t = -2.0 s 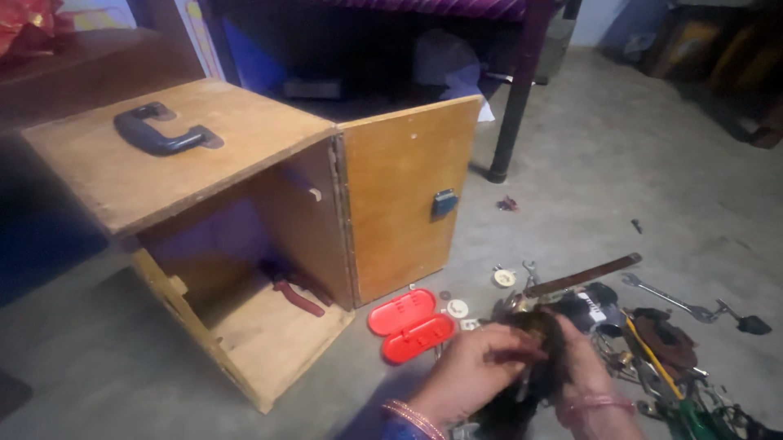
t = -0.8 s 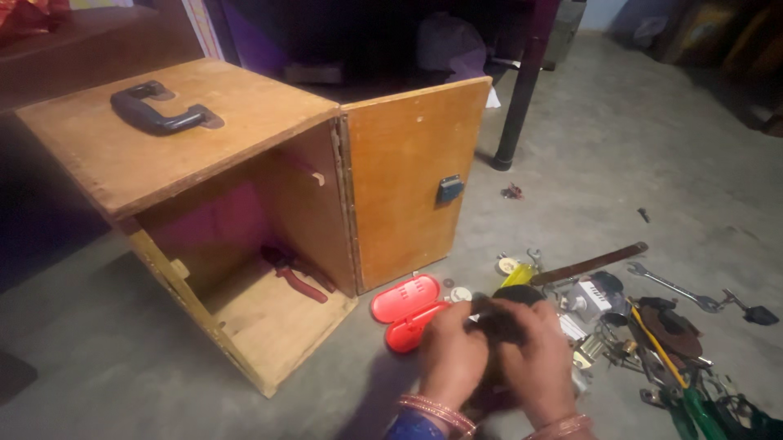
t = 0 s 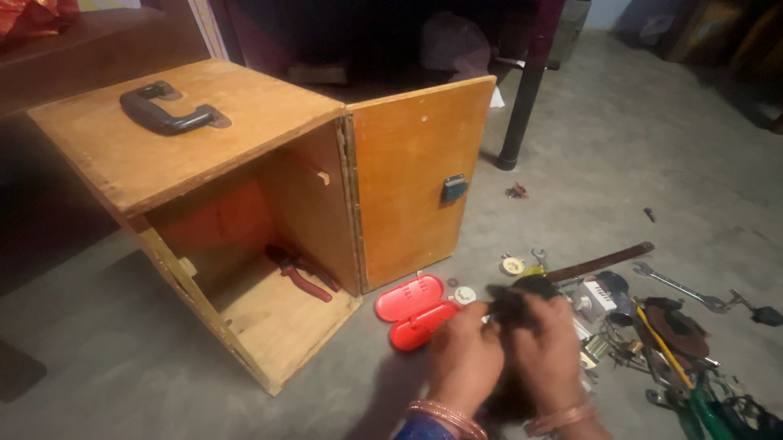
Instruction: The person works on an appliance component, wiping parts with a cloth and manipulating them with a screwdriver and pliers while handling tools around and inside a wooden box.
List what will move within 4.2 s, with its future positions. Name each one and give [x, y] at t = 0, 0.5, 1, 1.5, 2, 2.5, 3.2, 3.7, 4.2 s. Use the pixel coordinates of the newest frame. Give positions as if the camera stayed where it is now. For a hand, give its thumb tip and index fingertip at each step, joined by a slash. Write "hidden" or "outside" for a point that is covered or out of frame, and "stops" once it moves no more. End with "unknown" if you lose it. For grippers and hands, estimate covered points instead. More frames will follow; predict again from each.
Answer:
yellow-handled screwdriver: [495, 312] [515, 295] [518, 324] [522, 331] [526, 338] [528, 340] [529, 338] [530, 336] hidden
black cloth: [514, 332] [517, 323] [552, 323] [532, 310] [564, 318] [554, 320] [536, 306] [568, 334] [546, 308]
left hand: [493, 324]/[491, 314] [498, 329]/[493, 326] [513, 331]/[504, 334] [506, 342]/[501, 330] [518, 356]/[518, 348] [521, 357]/[521, 350] [515, 335]/[511, 341] [524, 344]/[516, 336] [524, 332]/[515, 332]
right hand: [518, 325]/[517, 295] [522, 326]/[522, 310] [568, 294]/[565, 281] [528, 308]/[566, 266] [583, 285]/[578, 273] [558, 297]/[576, 278] [524, 304]/[556, 275] [592, 282]/[589, 287] [536, 301]/[568, 277]

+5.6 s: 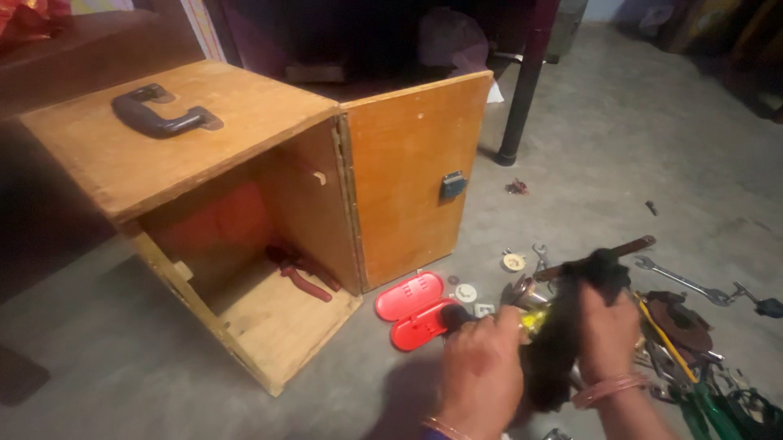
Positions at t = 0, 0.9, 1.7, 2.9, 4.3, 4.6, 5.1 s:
yellow-handled screwdriver: [526, 325] [507, 307] [522, 317] [506, 307] [507, 309] [510, 303] [516, 306]
black cloth: [565, 324] [571, 329] [563, 315] [551, 370] stops
left hand: [512, 336]/[513, 328] [514, 316]/[497, 301] [522, 331]/[519, 294] [561, 325]/[517, 296] [556, 328]/[511, 293] [545, 319]/[514, 287] [523, 323]/[508, 296]
right hand: [584, 279]/[581, 283] [630, 289]/[606, 288] [581, 281]/[565, 282] [585, 316]/[578, 298] [577, 329]/[580, 309] [579, 307]/[567, 285] [583, 297]/[567, 267]

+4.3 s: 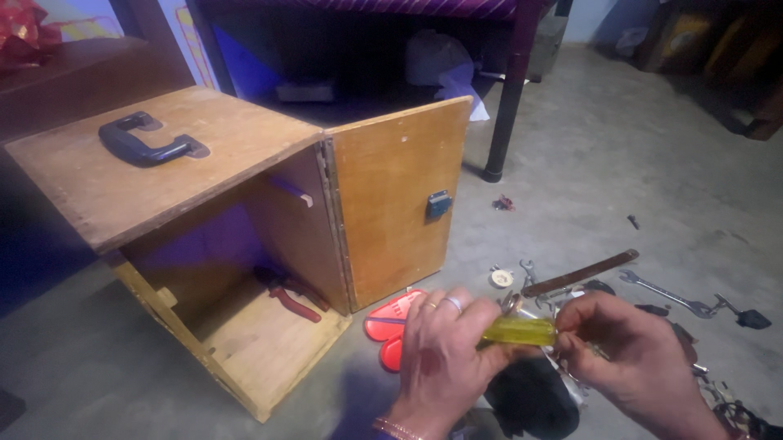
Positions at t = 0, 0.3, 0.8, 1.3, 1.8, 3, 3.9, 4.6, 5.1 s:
yellow-handled screwdriver: [492, 331] [494, 324] [501, 327] [530, 328] [536, 340] [470, 331] [516, 334] [512, 338] [531, 356]
black cloth: [533, 394] [533, 394] [533, 394] [533, 394] [533, 394] [519, 357] [540, 334] [543, 346] [601, 385]
left hand: [537, 351]/[494, 315] [526, 341]/[496, 310] [508, 344]/[492, 318] [515, 344]/[511, 342] [518, 358]/[516, 358] [462, 333]/[475, 334] [514, 350]/[520, 346] [512, 350]/[505, 334] [531, 376]/[528, 341]
right hand: [562, 349]/[564, 329] [562, 327]/[551, 305] [566, 316]/[551, 287] [581, 297]/[571, 267] [593, 305]/[569, 299] [540, 328]/[534, 321] [563, 316]/[561, 293] [558, 323]/[551, 311] [566, 361]/[569, 319]

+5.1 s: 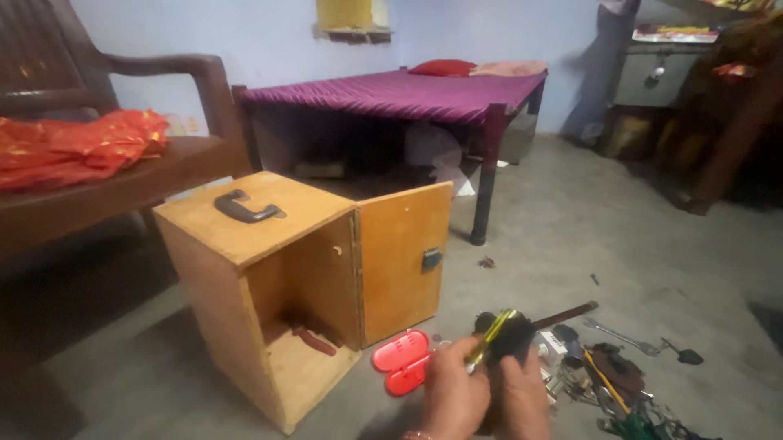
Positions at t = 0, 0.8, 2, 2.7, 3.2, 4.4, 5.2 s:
yellow-handled screwdriver: [480, 350] [501, 334] [494, 297] [494, 313] hidden [499, 320] hidden
black cloth: [508, 348] [537, 313] [528, 290] [524, 295] [512, 308] [520, 299] [522, 299]
left hand: [480, 362]/[478, 340] [495, 345]/[505, 308] [482, 308]/[482, 293] [490, 317]/[482, 315] [481, 322]/[478, 320] [491, 329]/[482, 320] [489, 331]/[494, 317]
right hand: [503, 355]/[507, 330] [557, 278]/[540, 271] [538, 273]/[529, 257] [542, 285]/[530, 280] [511, 305]/[516, 295] [539, 290]/[528, 299] [538, 293]/[526, 285]

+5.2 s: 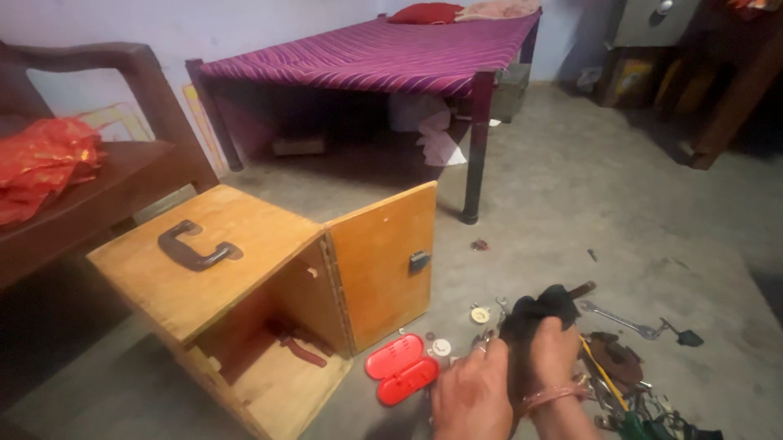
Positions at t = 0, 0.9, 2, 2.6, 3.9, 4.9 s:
black cloth: [529, 330] [526, 329] [520, 340] [515, 350] [508, 352] [510, 354]
left hand: [491, 374]/[495, 357] [498, 380]/[499, 374] [493, 373]/[499, 362] [494, 390]/[491, 374] [504, 387]/[479, 365] [488, 391]/[481, 371]
right hand: [547, 318]/[534, 307] [556, 298]/[533, 307] [548, 312]/[538, 319] [534, 314]/[527, 332] [511, 315]/[534, 324] [544, 310]/[536, 332]

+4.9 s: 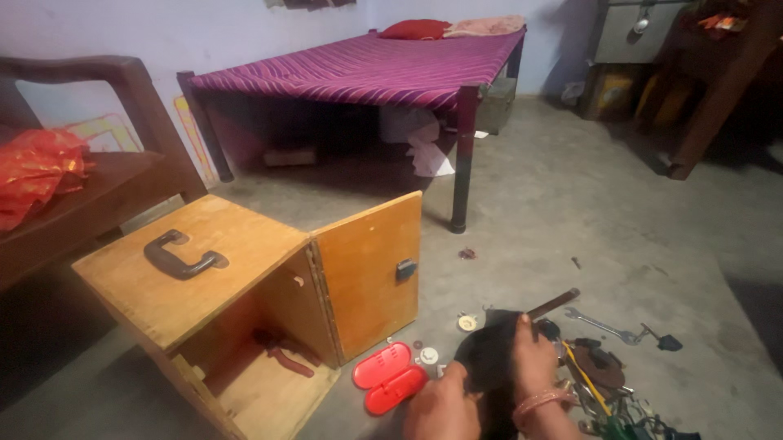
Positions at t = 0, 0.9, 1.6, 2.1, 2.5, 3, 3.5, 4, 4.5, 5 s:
yellow-handled screwdriver: hidden hidden [426, 356] [417, 385] [473, 347] [491, 377] [475, 377] [485, 386] [476, 385] [465, 378]
black cloth: [492, 361] [493, 369] [484, 396] [491, 372] [481, 391] [511, 375] [500, 387] [522, 385] [507, 389] [485, 397]
left hand: [468, 397]/[462, 377] [464, 399]/[457, 377] [431, 359]/[444, 363] [406, 350]/[428, 358] [460, 384]/[460, 354] [483, 395]/[478, 373] [478, 387]/[471, 368] [484, 400]/[480, 381] [480, 399]/[465, 378] [464, 379]/[463, 386]
right hand: [524, 317]/[517, 339] [513, 323]/[510, 340] [502, 366]/[506, 369] [527, 333]/[503, 335] [471, 364]/[464, 357] [524, 340]/[514, 338] [507, 349]/[496, 348] [537, 337]/[527, 340] [518, 340]/[507, 345] [498, 357]/[485, 354]

